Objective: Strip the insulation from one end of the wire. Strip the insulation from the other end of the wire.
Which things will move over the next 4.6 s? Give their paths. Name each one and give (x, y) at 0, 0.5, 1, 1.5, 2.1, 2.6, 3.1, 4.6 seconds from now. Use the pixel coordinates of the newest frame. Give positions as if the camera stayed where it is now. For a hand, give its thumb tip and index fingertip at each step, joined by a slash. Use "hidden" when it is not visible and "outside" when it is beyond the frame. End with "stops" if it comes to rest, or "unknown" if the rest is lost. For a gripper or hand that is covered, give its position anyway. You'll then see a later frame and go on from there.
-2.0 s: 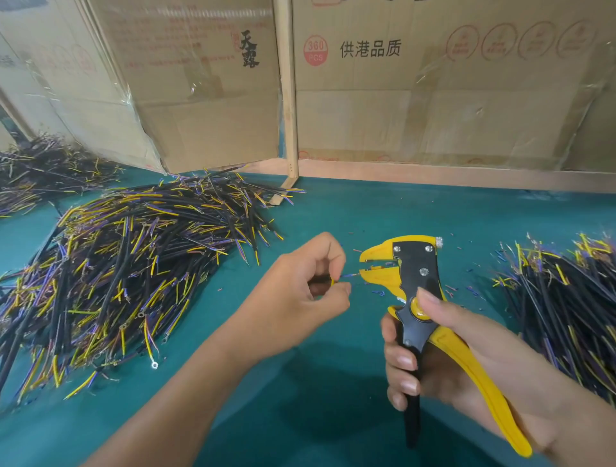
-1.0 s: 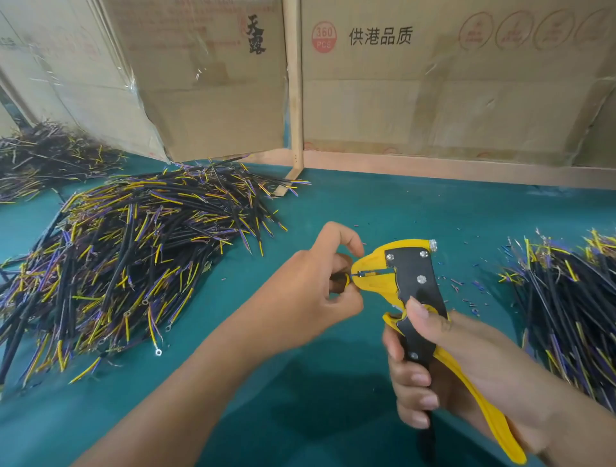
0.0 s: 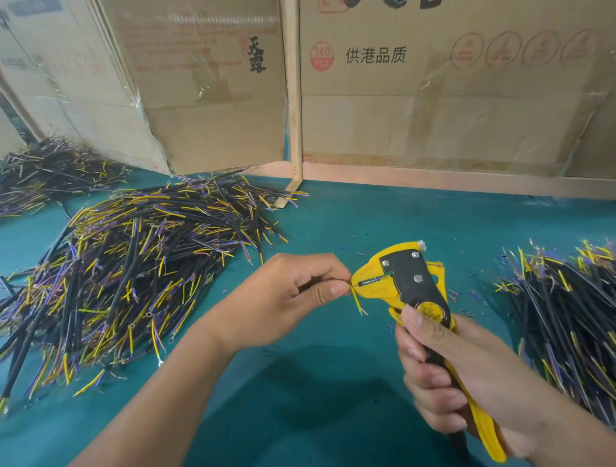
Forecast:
yellow and black wire stripper: (428, 318) (425, 319) (426, 321) (442, 297) (438, 310) (433, 306) (431, 306) (427, 306)
black sleeved wire with colored leads: (339, 283) (335, 284) (328, 280) (306, 258) (510, 278) hidden hidden hidden
left hand: (345, 283)/(342, 295) (341, 283)/(339, 297) (335, 280)/(330, 293) (314, 262)/(314, 274) (523, 226)/(507, 239) (314, 217)/(312, 222) (230, 231)/(231, 230) (336, 248)/(322, 242)
right hand: (401, 319)/(420, 362) (394, 325)/(414, 363) (391, 328)/(405, 364) (424, 286)/(387, 309) (414, 295)/(400, 312) (416, 293)/(391, 309) (413, 294)/(389, 311) (412, 298)/(384, 314)

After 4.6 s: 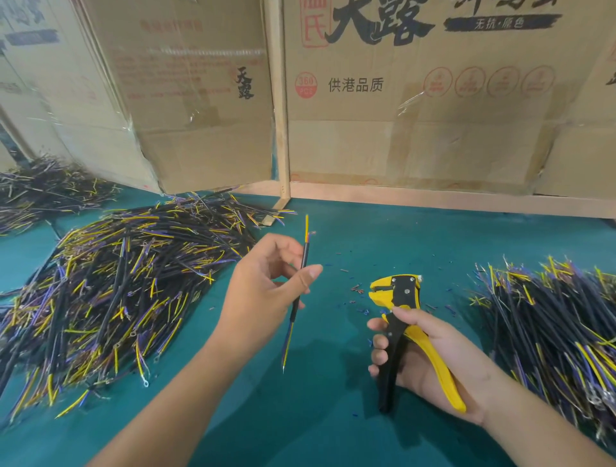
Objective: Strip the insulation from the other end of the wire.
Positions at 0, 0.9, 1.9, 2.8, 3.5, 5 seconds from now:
black sleeved wire with colored leads: (297, 292) (296, 310) (334, 286) (325, 325) stops
left hand: (315, 267)/(302, 262) (318, 262)/(314, 240) (338, 286)/(352, 263) (212, 263)/(208, 257) (251, 236)/(260, 231) (317, 271)/(331, 271)

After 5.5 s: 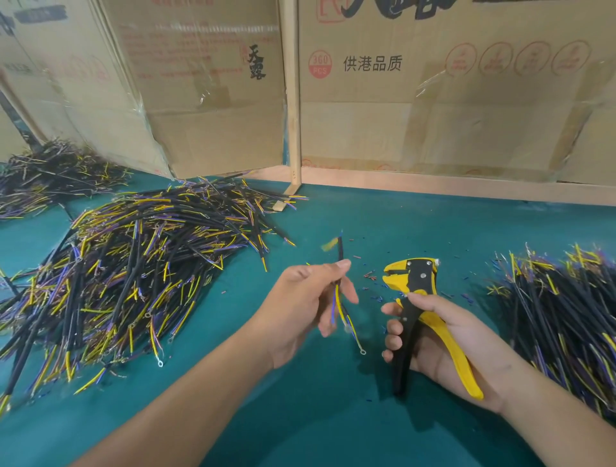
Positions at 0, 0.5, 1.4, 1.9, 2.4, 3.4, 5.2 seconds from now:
yellow and black wire stripper: (415, 308) (417, 308) (433, 304) (427, 312) (419, 321) (428, 309) hidden
black sleeved wire with colored leads: (338, 279) (342, 290) (318, 273) (325, 280) (325, 282) (313, 280) hidden
left hand: (348, 264)/(352, 300) (348, 280)/(362, 264) (342, 264)/(355, 256) (351, 272)/(359, 263) (353, 275)/(353, 271) (340, 274)/(333, 281) unknown
right hand: (399, 297)/(376, 314) (401, 299)/(377, 314) (431, 301)/(394, 305) unknown

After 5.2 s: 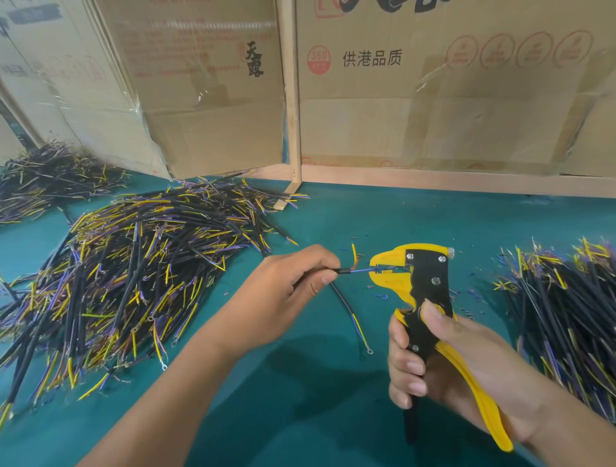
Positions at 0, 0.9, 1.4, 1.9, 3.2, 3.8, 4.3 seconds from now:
yellow and black wire stripper: hidden (435, 317) (431, 311) (433, 304) (419, 318) (439, 312) (441, 311)
black sleeved wire with colored leads: hidden (319, 289) (307, 291) (300, 275) (333, 292) (357, 313) (355, 319)

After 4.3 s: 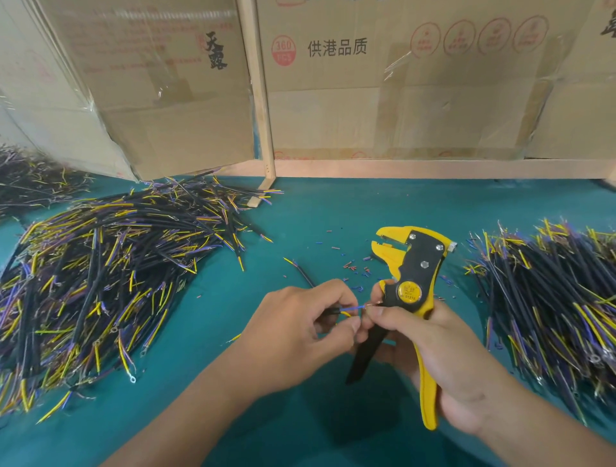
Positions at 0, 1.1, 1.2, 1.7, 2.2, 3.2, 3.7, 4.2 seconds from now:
yellow and black wire stripper: (408, 299) (390, 315) (388, 318) (384, 323) (387, 322) hidden hidden hidden
black sleeved wire with colored leads: (325, 314) (309, 283) (306, 283) (311, 280) (316, 282) hidden hidden hidden
left hand: (357, 321)/(350, 325) (320, 287)/(324, 310) (319, 287)/(317, 308) (315, 285)/(307, 305) (317, 287)/(307, 307) unknown
right hand: (364, 316)/(361, 307) (366, 348)/(350, 340) (363, 355)/(348, 345) (359, 358)/(347, 349) (354, 327)/(348, 354) unknown

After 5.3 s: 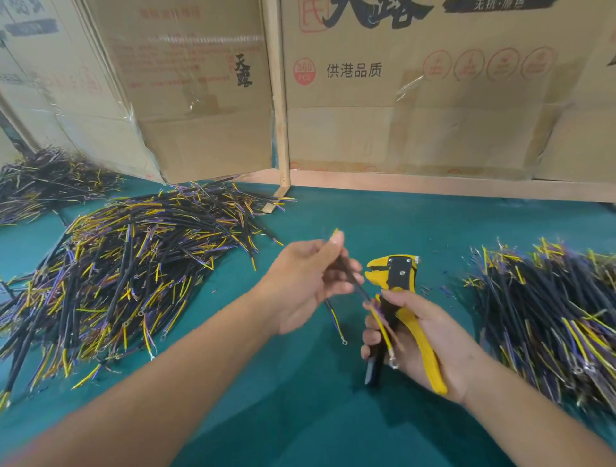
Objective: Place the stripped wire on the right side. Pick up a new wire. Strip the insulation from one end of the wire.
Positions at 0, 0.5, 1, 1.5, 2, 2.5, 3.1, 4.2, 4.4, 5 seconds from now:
black sleeved wire with colored leads: hidden hidden hidden hidden hidden hidden hidden (342, 278) (338, 281) (332, 259)

